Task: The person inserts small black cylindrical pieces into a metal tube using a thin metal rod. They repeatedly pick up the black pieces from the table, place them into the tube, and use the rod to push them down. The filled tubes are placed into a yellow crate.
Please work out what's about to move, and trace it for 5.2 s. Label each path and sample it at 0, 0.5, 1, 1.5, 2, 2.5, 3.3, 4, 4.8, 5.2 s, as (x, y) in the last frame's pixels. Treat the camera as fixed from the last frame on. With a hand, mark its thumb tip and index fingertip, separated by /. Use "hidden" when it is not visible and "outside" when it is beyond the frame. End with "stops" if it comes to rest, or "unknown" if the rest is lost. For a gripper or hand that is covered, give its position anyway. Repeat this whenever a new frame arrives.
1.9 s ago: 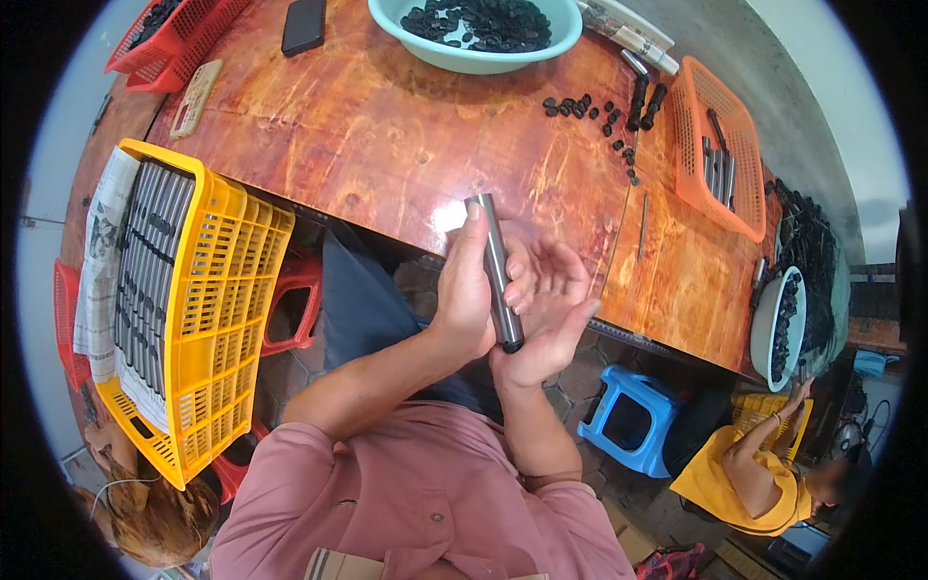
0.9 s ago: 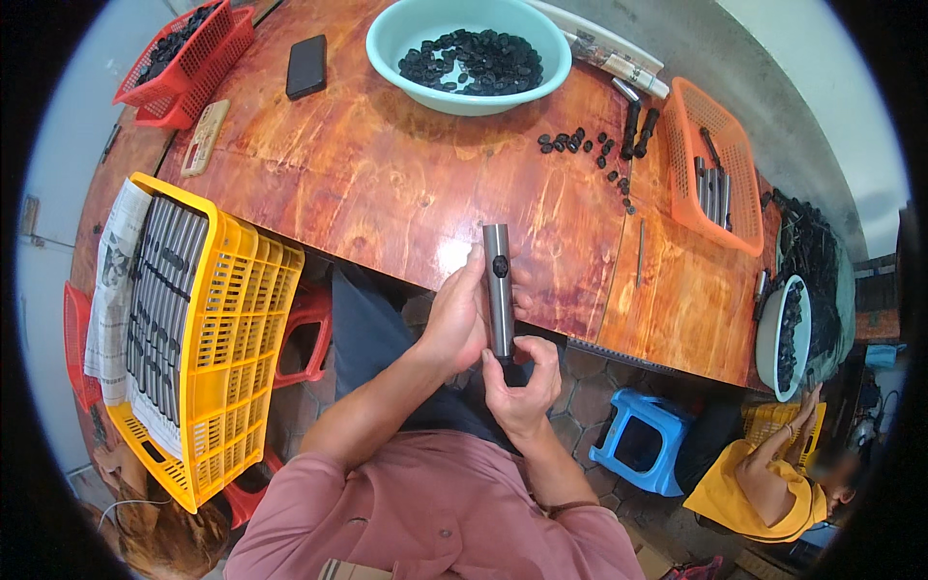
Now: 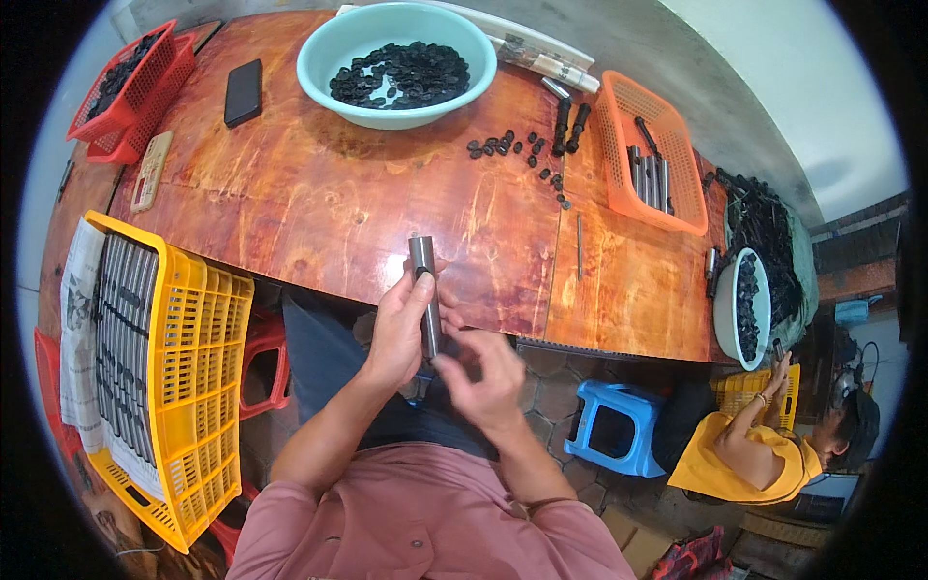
metal tube with black button: (426, 297) (442, 312) (451, 316) (457, 320) (454, 325) stops
thin metal rod: (580, 246) (586, 242) (564, 285) (537, 311) (511, 318) (516, 327) (513, 308) (511, 313) (510, 324) (503, 331)
left hand: (426, 274)/(444, 267) (442, 291)/(459, 285) (453, 302)/(470, 287) (465, 314)/(475, 296) (465, 319)/(477, 299) (469, 320)/(479, 298) (460, 312)/(473, 302) (457, 311)/(470, 306) (464, 321)/(475, 302) (458, 314)/(473, 305)
right hand: (452, 347)/(471, 331) (594, 245)/(598, 247) (564, 275)/(559, 260) (534, 309)/(528, 299) (505, 318)/(498, 306) (506, 325)/(500, 313) (515, 308)/(503, 302) (508, 312)/(496, 307) (502, 321)/(494, 314) (494, 324)/(489, 316)

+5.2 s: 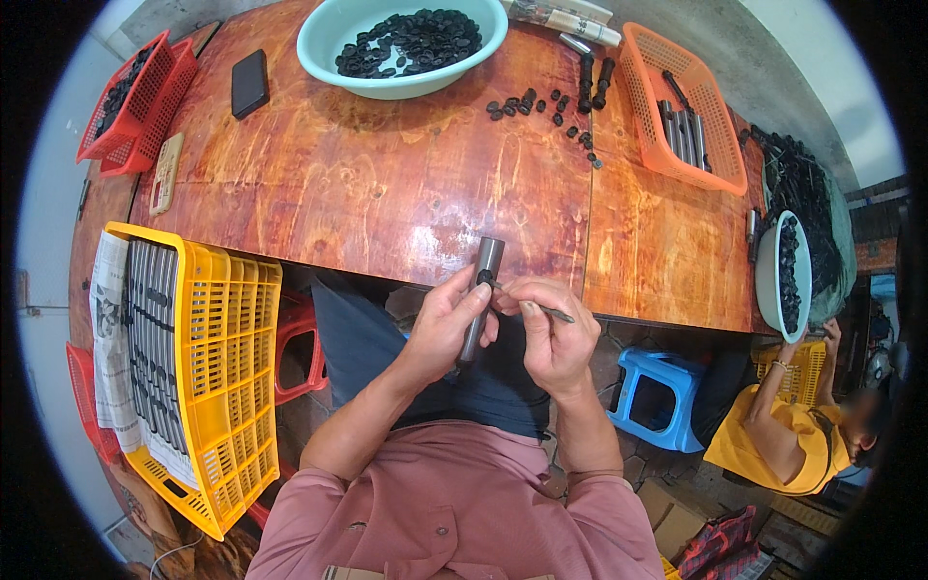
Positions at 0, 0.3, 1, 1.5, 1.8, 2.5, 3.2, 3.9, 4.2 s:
metal tube with black button: (480, 300) (476, 299) (432, 157) (432, 173) (426, 151) (449, 216) (449, 213) (434, 188) (415, 175)
thin metal rod: (534, 303) (539, 292) (638, 243) (635, 248) (632, 237) (623, 191) (622, 198) stops
left hand: (487, 285)/(503, 275) (482, 282)/(498, 273) (467, 155)/(444, 171) (463, 168)/(446, 180) (456, 143)/(442, 154) (428, 177)/(462, 171) (429, 178)/(455, 172) (476, 185)/(447, 200) (459, 163)/(437, 181)
right hand: (524, 296)/(518, 287) (537, 288)/(527, 280) (645, 239)/(638, 232) (644, 245)/(637, 238) (638, 233)/(636, 224) (622, 193)/(632, 184) (622, 198)/(629, 195) stops

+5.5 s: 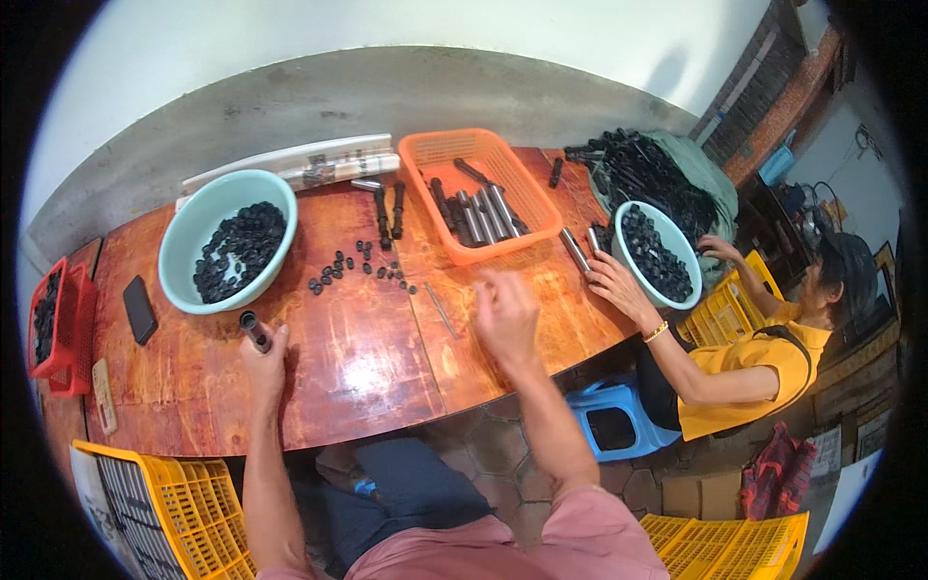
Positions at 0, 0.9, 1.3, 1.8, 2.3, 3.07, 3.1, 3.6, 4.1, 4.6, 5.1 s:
metal tube with black button: (257, 333) (257, 332) (255, 330) (256, 330) (340, 390) (383, 438) (383, 438) (375, 431) (380, 431) (383, 461) (384, 471)
round black end cap: hidden hidden hidden hidden (491, 305) (388, 411) (388, 411) (390, 401) (375, 411) (369, 446) (372, 454)
left hand: (282, 328)/(272, 346) (284, 326)/(274, 347) (282, 324)/(271, 346) (283, 324)/(273, 346) (334, 384)/(350, 382) (394, 454)/(404, 427) (396, 456)/(405, 427) (393, 441)/(371, 408) (388, 442)/(367, 423) (345, 434)/(384, 446) (352, 448)/(388, 472)
right hand: (486, 284)/(490, 275) (652, 242)/(649, 238) (595, 259)/(593, 251) (511, 299)/(510, 288) (493, 308)/(494, 303) (398, 418)/(384, 406) (399, 418)/(384, 406) (400, 412)/(389, 394) (383, 460)/(374, 421) (381, 469)/(375, 436) (379, 493)/(377, 473)

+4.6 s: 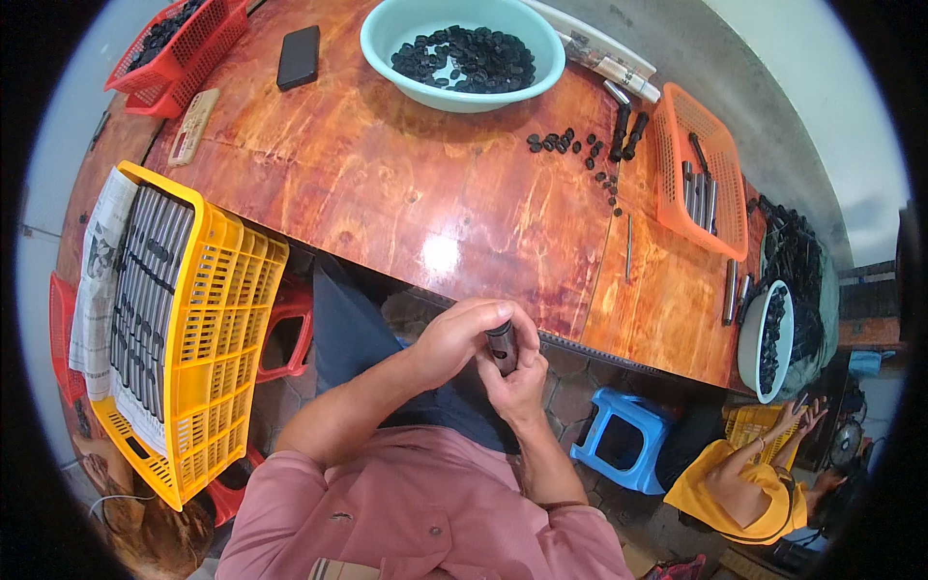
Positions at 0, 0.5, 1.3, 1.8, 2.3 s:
metal tube with black button: (502, 351) (501, 362) (500, 347) (480, 340) (504, 375)
round black end cap: (499, 328) (501, 338) (503, 327) (480, 330) (507, 369)
left hand: (503, 305)/(527, 339) (511, 325)/(516, 369) (495, 337)/(524, 315) (509, 339)/(519, 313) (551, 371)/(525, 374)
right hand: (479, 354)/(498, 319) (463, 378)/(475, 356) (466, 349)/(473, 331) (470, 341)/(478, 319) (481, 361)/(474, 346)

